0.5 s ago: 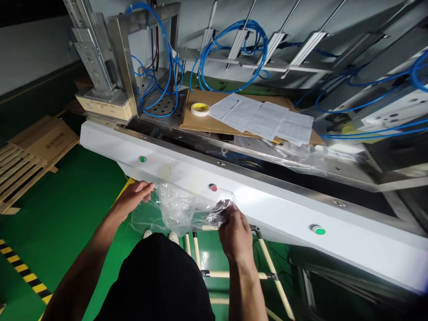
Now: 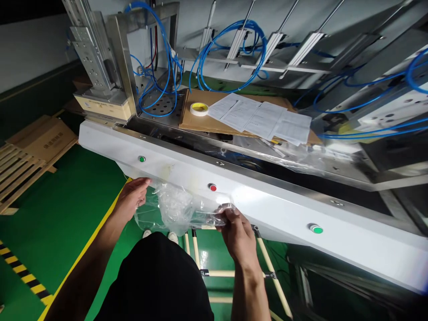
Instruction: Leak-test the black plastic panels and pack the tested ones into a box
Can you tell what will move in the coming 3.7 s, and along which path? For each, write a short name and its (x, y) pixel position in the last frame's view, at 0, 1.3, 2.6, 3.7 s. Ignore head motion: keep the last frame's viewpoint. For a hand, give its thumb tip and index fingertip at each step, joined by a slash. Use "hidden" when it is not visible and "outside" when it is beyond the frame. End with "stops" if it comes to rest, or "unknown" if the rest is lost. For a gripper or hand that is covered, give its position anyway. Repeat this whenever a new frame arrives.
left hand: (153, 178)/(152, 183) (139, 186)/(140, 185) (117, 183)/(117, 187) (152, 190)/(152, 191)
right hand: (223, 205)/(215, 213) (186, 192)/(186, 198) (199, 190)/(202, 194) (221, 196)/(217, 195)

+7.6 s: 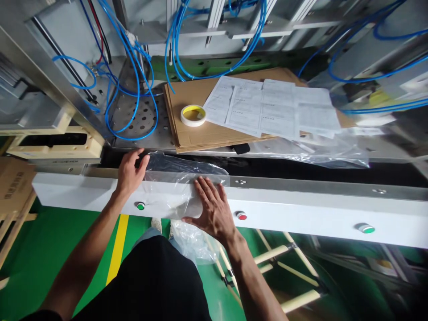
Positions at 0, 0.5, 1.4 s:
clear plastic bag: (188, 225) (190, 230) (192, 232)
left hand: (147, 158)/(144, 151) (141, 203)/(154, 201) (170, 200)/(166, 171)
right hand: (183, 213)/(196, 179) (187, 213)/(192, 178) (191, 206)/(200, 173)

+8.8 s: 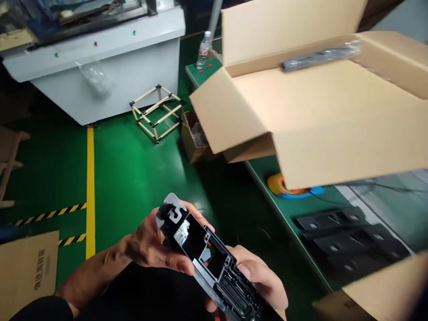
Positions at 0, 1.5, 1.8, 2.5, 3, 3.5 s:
black plastic panel: (211, 264) (72, 81) (49, 44) (41, 41) (41, 40) (36, 36)
right hand: (228, 258)/(208, 269) (82, 87)/(78, 82) (54, 49)/(51, 43) (46, 42)/(46, 40) (46, 43)/(48, 42) (40, 51)/(38, 47)

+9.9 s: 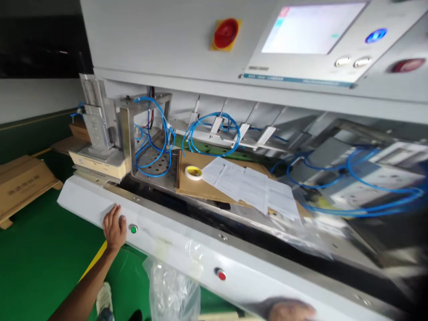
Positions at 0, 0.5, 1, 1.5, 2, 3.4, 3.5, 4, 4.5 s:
clear plastic bag: (173, 285) (173, 285) (173, 285) (173, 285) (173, 285) (165, 282) (166, 284) (168, 285) (164, 284)
left hand: (123, 217)/(120, 206) (122, 217)/(118, 206) (122, 217)/(118, 206) (124, 218)/(121, 207) (135, 220)/(132, 220) (138, 234)/(130, 225) (138, 234)/(131, 226) (150, 223)/(148, 211) (162, 238)/(168, 218)
right hand: (284, 288)/(317, 298) (307, 307)/outside (305, 304)/outside (312, 310)/outside (196, 247)/(198, 233) (175, 246)/(186, 220) (173, 250)/(186, 220) (171, 252)/(186, 219) (178, 263)/(174, 269)

